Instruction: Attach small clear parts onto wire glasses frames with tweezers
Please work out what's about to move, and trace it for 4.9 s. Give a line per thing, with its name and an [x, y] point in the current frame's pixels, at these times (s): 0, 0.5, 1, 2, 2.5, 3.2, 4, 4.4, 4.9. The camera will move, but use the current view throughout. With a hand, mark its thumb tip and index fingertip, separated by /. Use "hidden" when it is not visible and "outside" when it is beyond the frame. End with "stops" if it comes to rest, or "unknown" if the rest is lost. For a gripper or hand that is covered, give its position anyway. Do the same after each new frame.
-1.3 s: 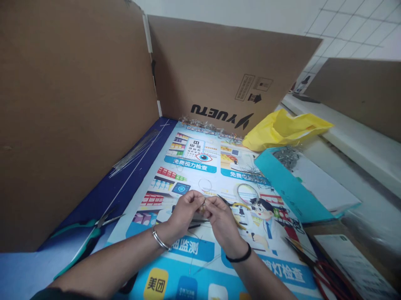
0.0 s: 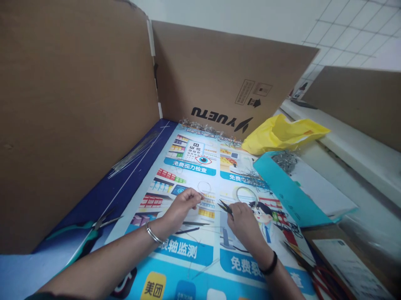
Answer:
yellow-handled needle-nose pliers: [230, 212] [233, 214] [235, 210] [212, 206] [211, 204] [217, 204] [217, 209] [216, 214] [214, 214]
left hand: [202, 197]/[199, 201] [200, 194]/[198, 199] [201, 194]/[198, 199] [204, 200]/[203, 202] [204, 202]/[204, 203] [205, 199]/[206, 206] [201, 196]/[198, 201] stops
right hand: [232, 213]/[230, 211] [229, 220]/[232, 210] [238, 221]/[233, 207] [209, 209]/[208, 209] [208, 209]/[208, 209] [212, 206]/[213, 204] [213, 217]/[214, 202] [222, 218]/[215, 210] [224, 219]/[214, 211]

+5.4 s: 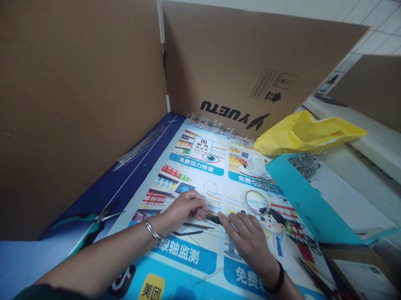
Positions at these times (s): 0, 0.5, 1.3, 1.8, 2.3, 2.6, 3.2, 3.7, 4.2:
yellow-handled needle-nose pliers: [219, 220] [218, 220] [218, 221] [219, 222] [224, 230] [225, 233] [227, 217] [225, 217] [218, 218]
thin wire glasses frame: [206, 208] [206, 208] [207, 209] [207, 210] [209, 217] [210, 219] [210, 202] [206, 200] [205, 204]
left hand: [207, 200]/[202, 205] [207, 201]/[202, 206] [209, 200]/[203, 207] [210, 204]/[204, 207] [208, 213]/[207, 220] [211, 219]/[207, 226] [209, 200]/[207, 206] [205, 195]/[201, 203] [206, 198]/[199, 205]
right hand: [230, 225]/[219, 216] [230, 225]/[219, 216] [227, 225]/[219, 216] [226, 227]/[218, 217] [224, 235]/[217, 225] [225, 240]/[218, 233] [227, 223]/[224, 212] [227, 224]/[224, 213] [220, 225]/[218, 213]

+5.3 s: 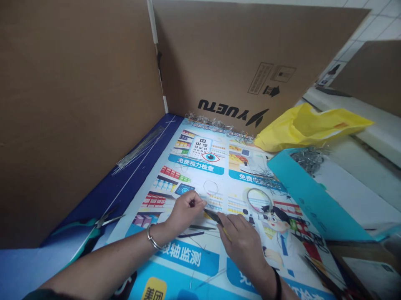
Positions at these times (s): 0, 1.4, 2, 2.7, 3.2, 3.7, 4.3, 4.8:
thin wire glasses frame: [205, 207] [208, 207] [205, 199] [204, 197] [204, 199] [204, 201] [205, 197] [205, 198]
left hand: [205, 202]/[198, 209] [207, 203]/[203, 207] [203, 194]/[201, 199] [201, 195]/[201, 198] [202, 196]/[200, 200] [202, 194]/[199, 198] [203, 195]/[201, 200] [202, 197]/[203, 201]
right hand: [221, 225]/[218, 214] [224, 223]/[221, 215] [214, 218]/[215, 230] [212, 217]/[212, 227] [212, 221]/[211, 229] [213, 223]/[217, 233] [213, 219]/[213, 228] [211, 219]/[213, 229]

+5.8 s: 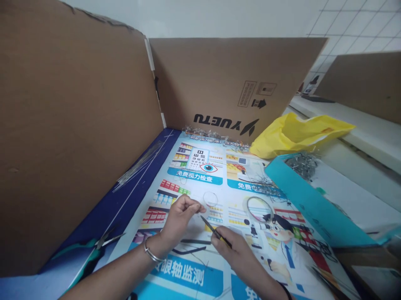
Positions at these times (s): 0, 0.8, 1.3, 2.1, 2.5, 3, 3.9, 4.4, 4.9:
yellow-handled needle-nose pliers: [215, 232] [213, 228] [215, 228] [213, 228] [213, 229] [215, 231] [221, 233] [222, 233] [233, 217]
left hand: [199, 204]/[197, 208] [200, 207]/[198, 214] [202, 210]/[206, 215] [199, 214]/[204, 215] [199, 214]/[203, 215] [199, 215]/[203, 216] [199, 219]/[205, 219] [200, 218]/[204, 219] [177, 199]/[177, 206]
right hand: [212, 237]/[219, 247] [210, 231]/[215, 242] [211, 232]/[217, 243] [211, 233]/[216, 244] [210, 233]/[215, 244] [211, 236]/[215, 245] [219, 238]/[222, 244] [218, 238]/[223, 245] [229, 220]/[226, 221]

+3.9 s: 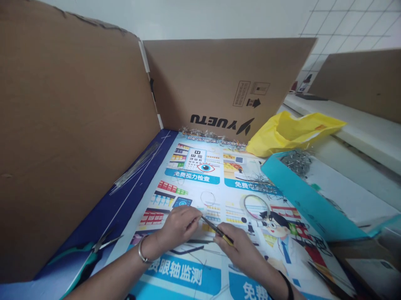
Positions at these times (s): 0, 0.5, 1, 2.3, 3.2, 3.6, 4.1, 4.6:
yellow-handled needle-nose pliers: [219, 232] [220, 232] [230, 216] [239, 219] [235, 215] [236, 217] [224, 225] [226, 222]
left hand: [197, 218]/[202, 218] [198, 218]/[202, 219] [175, 200]/[175, 206] [171, 190]/[168, 196] [205, 221]/[207, 222] [199, 221]/[200, 224] [186, 220]/[189, 227] [193, 232]/[194, 237]
right hand: [216, 236]/[219, 243] [216, 237]/[220, 244] [226, 218]/[223, 220] [232, 223]/[230, 219] [231, 221]/[229, 217] [230, 222]/[228, 217] [223, 233]/[222, 223] [224, 229]/[223, 220]

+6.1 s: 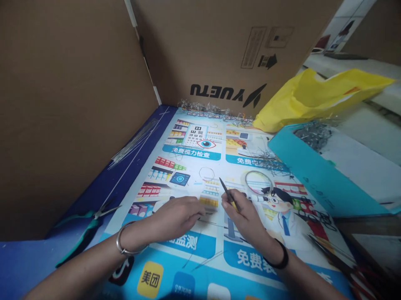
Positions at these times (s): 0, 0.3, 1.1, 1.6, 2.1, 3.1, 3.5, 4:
yellow-handled needle-nose pliers: [229, 196] [226, 204] [229, 197] [226, 201] [234, 194] [231, 197] stops
thin wire glasses frame: hidden [212, 210] [218, 203] [214, 199] [219, 195] stops
left hand: [197, 214]/[204, 219] [211, 213]/[208, 223] [214, 209]/[211, 216] [202, 201]/[207, 205] [211, 195]/[214, 200] [221, 192]/[214, 198] [216, 186]/[211, 191] [216, 188]/[213, 191]
right hand: [224, 201]/[224, 200] [219, 210]/[217, 209] [225, 200]/[223, 202] [222, 203]/[223, 208] [225, 198]/[225, 201] [221, 199]/[222, 202] [225, 194]/[220, 202] [222, 196]/[221, 200]

